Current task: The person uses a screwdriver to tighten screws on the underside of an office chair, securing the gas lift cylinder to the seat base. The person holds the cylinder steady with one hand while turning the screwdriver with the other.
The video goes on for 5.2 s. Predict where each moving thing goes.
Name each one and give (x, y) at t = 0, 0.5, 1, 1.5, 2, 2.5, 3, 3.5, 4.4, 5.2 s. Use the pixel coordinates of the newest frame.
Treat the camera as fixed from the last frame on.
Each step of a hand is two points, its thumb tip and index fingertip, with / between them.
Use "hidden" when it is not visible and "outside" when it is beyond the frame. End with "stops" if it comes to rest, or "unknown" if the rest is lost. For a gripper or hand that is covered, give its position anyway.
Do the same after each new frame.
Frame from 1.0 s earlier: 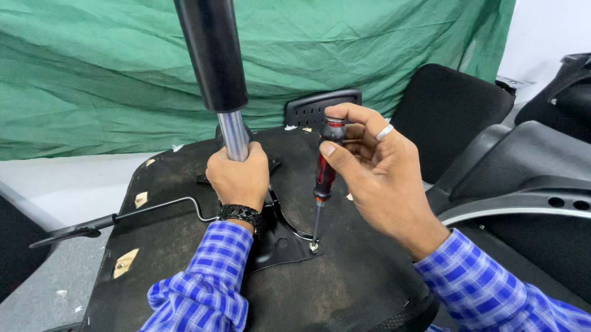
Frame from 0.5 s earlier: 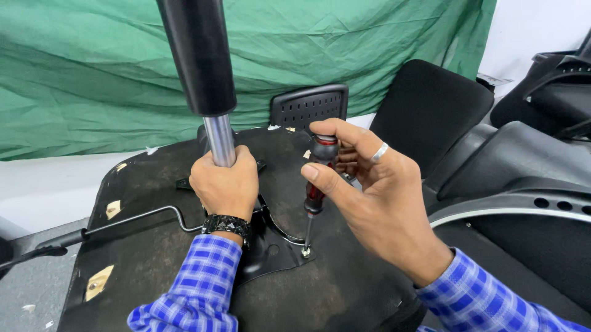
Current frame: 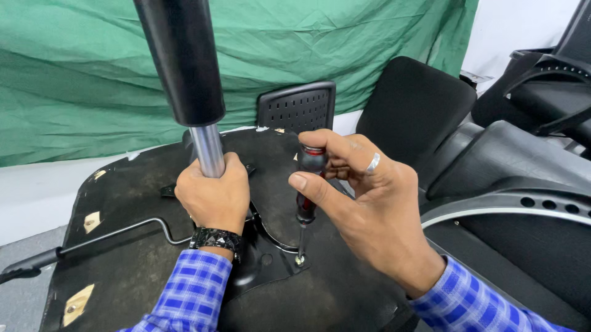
red and black screwdriver: (307, 198) (303, 190) (307, 188) (306, 186) (304, 183) (309, 182) (310, 184) (308, 186) (311, 184) (308, 180)
silver screw: (300, 261) (294, 250) (290, 248) (292, 249) (294, 245) stops
right hand: (298, 183)/(303, 140) (292, 177)/(302, 130) (303, 173)/(313, 130) (299, 172)/(309, 130) (309, 166)/(307, 129) (310, 169)/(312, 127) (308, 173)/(319, 127) (310, 179)/(317, 132) (311, 169)/(319, 126) (297, 178)/(312, 127)

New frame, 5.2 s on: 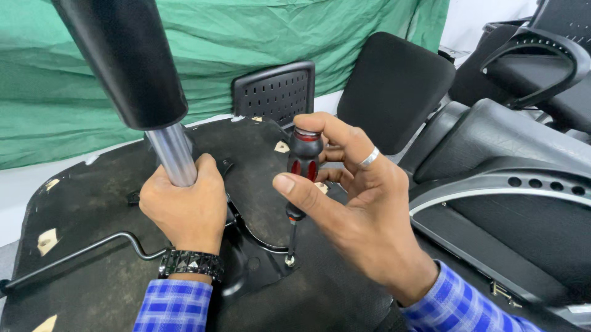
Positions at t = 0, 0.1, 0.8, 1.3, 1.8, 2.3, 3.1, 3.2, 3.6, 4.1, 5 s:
right hand: (286, 183)/(300, 123) (282, 181)/(296, 122) (299, 171)/(301, 118) (299, 178)/(304, 126) (302, 178)/(304, 129) (302, 173)/(303, 123) (285, 181)/(306, 123) (293, 172)/(308, 118) (297, 168)/(320, 120) (299, 175)/(309, 121) (312, 167)/(317, 118)

